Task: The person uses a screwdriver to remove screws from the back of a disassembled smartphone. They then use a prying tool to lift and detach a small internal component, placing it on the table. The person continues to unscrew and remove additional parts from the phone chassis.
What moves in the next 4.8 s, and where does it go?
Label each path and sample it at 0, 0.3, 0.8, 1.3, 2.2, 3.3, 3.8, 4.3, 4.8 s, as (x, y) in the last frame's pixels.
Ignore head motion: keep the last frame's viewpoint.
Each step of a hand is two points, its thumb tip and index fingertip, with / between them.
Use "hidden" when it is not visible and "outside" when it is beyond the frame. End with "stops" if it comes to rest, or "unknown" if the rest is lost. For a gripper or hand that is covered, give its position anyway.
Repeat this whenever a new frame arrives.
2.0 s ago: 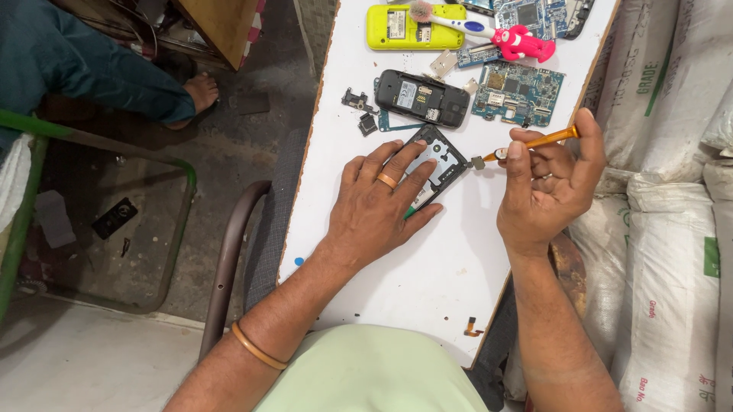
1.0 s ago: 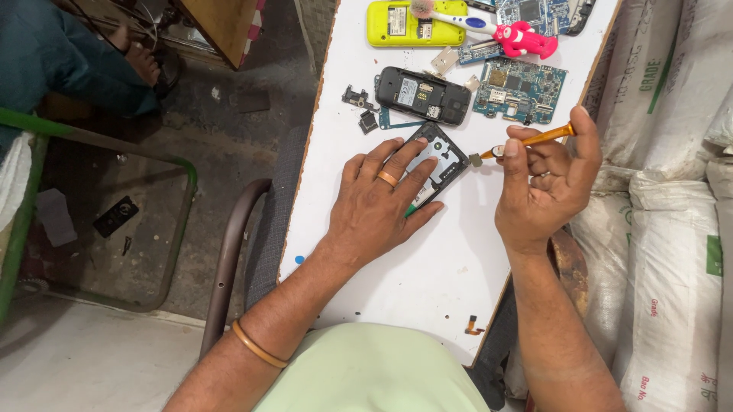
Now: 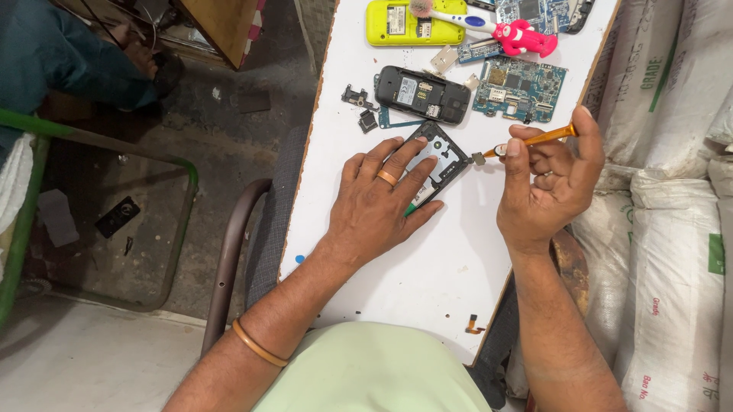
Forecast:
orange precision screwdriver: (528, 142) (527, 146) (524, 147) (513, 149) (525, 157) (530, 138) (527, 138) stops
left hand: (438, 207)/(430, 164) (438, 206)/(431, 166) (438, 212)/(436, 177) stops
right hand: (517, 144)/(574, 119) (517, 145)/(575, 124) (515, 147)/(570, 118) (503, 147)/(556, 117) (512, 157)/(564, 136) (525, 133)/(568, 105) (522, 133)/(564, 103) (518, 137)/(559, 106) (523, 129)/(563, 97)

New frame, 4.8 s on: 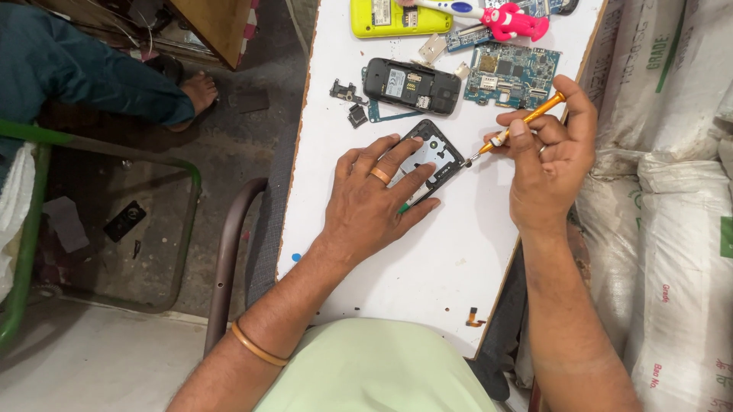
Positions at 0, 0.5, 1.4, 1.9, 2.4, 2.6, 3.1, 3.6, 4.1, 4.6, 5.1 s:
orange precision screwdriver: (519, 125) (520, 138) (483, 155) (482, 151) (487, 150) (487, 151) (480, 152) (483, 150) (476, 155) (489, 151) (490, 150)
right hand: (515, 122)/(555, 87) (514, 142)/(561, 113) (467, 163)/(500, 139) (471, 159)/(503, 131) (470, 159)/(505, 134) (471, 161)/(507, 135) (464, 162)/(496, 137) (466, 157)/(504, 133) (462, 161)/(489, 142) (469, 162)/(513, 130) (467, 157)/(514, 128)

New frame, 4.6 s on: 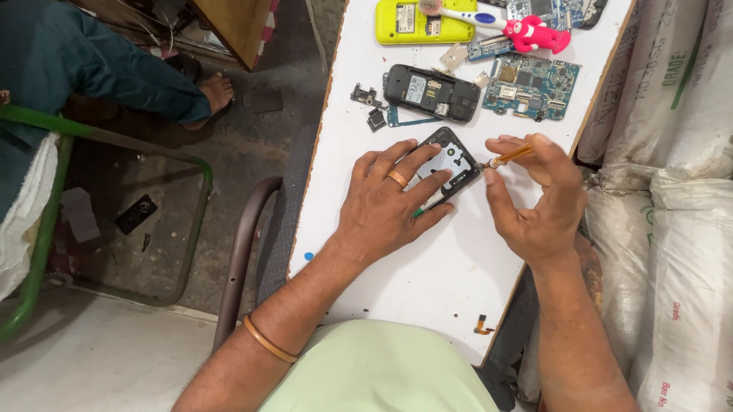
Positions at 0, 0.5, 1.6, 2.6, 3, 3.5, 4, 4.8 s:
orange precision screwdriver: (508, 157) (509, 156) (516, 154) (512, 158) (519, 156) (577, 136) (571, 138) (567, 138)
small black feature phone with open back: (433, 94) (433, 94) (433, 94) (433, 94) (433, 94) (433, 94) (433, 94) (415, 61)
left hand: (448, 210)/(446, 179) (447, 210)/(444, 179) (447, 211)/(445, 179) (447, 211)/(445, 179) (446, 212)/(445, 180) (448, 211)/(445, 177) (419, 157)/(427, 126) (411, 88)/(404, 36)
right hand: (487, 167)/(534, 137) (486, 162)/(536, 135) (488, 164)/(542, 139) (489, 167)/(540, 142) (488, 166)/(546, 142) (550, 147)/(641, 115) (541, 144)/(630, 115) (538, 148)/(624, 112)

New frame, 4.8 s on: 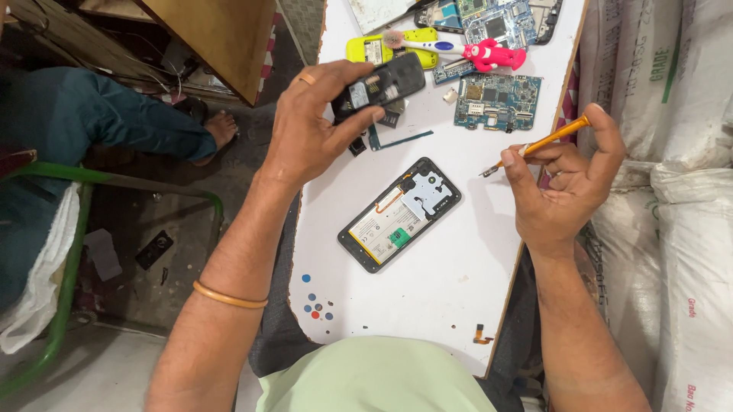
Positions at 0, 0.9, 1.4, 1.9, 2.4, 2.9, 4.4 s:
orange precision screwdriver: (536, 145) (538, 149) (535, 146) (531, 150) (528, 151) (527, 152) (498, 165)
small black feature phone with open back: (379, 88) (414, 104) (412, 116) (412, 116) (415, 123) (422, 130) (398, 99)
left hand: (379, 112)/(366, 67) (409, 129)/(406, 90) (345, 149)/(325, 120) (361, 138)/(354, 117) (369, 139)/(375, 103) (404, 150)/(424, 108) (395, 254)/(386, 231)
right hand: (510, 156)/(587, 116) (511, 156)/(589, 121) (511, 156)/(586, 118) (504, 157)/(579, 119) (504, 160)/(578, 118) (502, 161)/(573, 120) (496, 181)/(524, 116)

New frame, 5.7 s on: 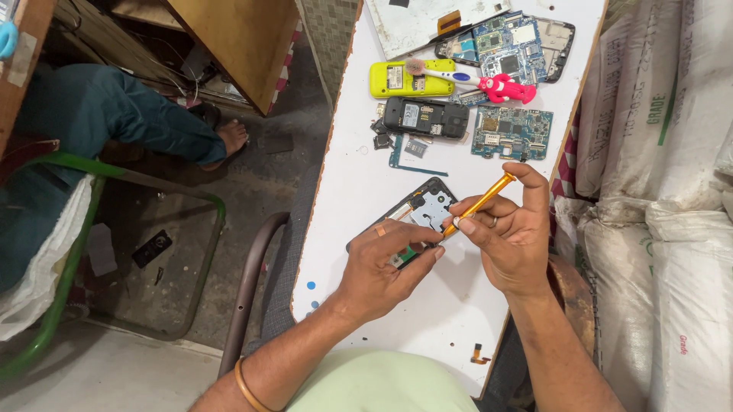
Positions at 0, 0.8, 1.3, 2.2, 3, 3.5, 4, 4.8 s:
left hand: (437, 253)/(437, 240) (424, 234)/(444, 234) (425, 236)/(438, 238) (427, 242)/(438, 247) (425, 247)/(422, 223) (429, 249)/(424, 226) (426, 245)/(423, 225) (421, 240)/(419, 227)
right hand: (467, 222)/(503, 169) (474, 227)/(509, 169) (476, 229)/(512, 174) (467, 229)/(505, 180) (473, 221)/(501, 170) (468, 225)/(492, 181) (466, 223)/(489, 186) (474, 213)/(505, 174)

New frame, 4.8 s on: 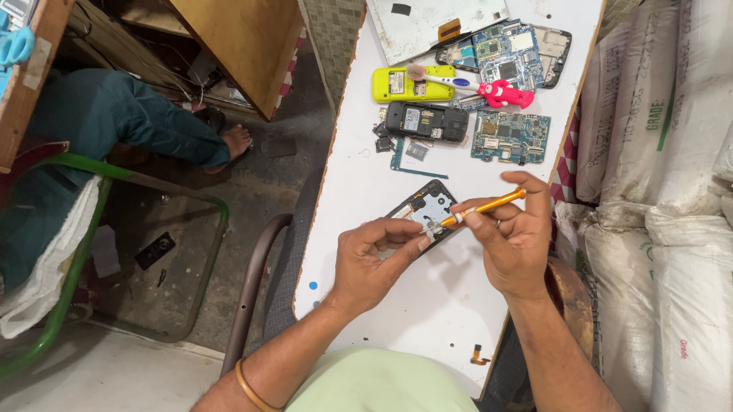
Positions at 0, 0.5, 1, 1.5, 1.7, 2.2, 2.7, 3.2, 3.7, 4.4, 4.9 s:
orange precision screwdriver: (479, 211) (521, 183) (517, 186) (506, 195) (477, 214) (481, 247) (491, 236) stops
black smartphone with exposed battery: (410, 216) (410, 230) (395, 233) (392, 234) (392, 232) (386, 240) (386, 240) (386, 240) (386, 240) (388, 287) (387, 295)
small black feature phone with open back: (427, 121) (427, 121) (427, 121) (427, 121) (427, 121) (427, 121) (410, 125) (436, 135) stops
left hand: (422, 242)/(421, 229) (367, 271)/(356, 248) (379, 292)/(354, 240) (398, 294)/(369, 264) (407, 286)/(378, 267) (409, 273)/(389, 248) (381, 161)/(378, 152) (403, 167)/(401, 153) (426, 169)/(424, 160) (407, 279)/(402, 260) (367, 357)/(405, 311)
right hand: (475, 216)/(505, 178) (516, 185)/(561, 152) (506, 190)/(555, 155) (495, 200)/(543, 162) (465, 222)/(507, 178) (469, 256)/(510, 218) (480, 243)/(521, 207) stops

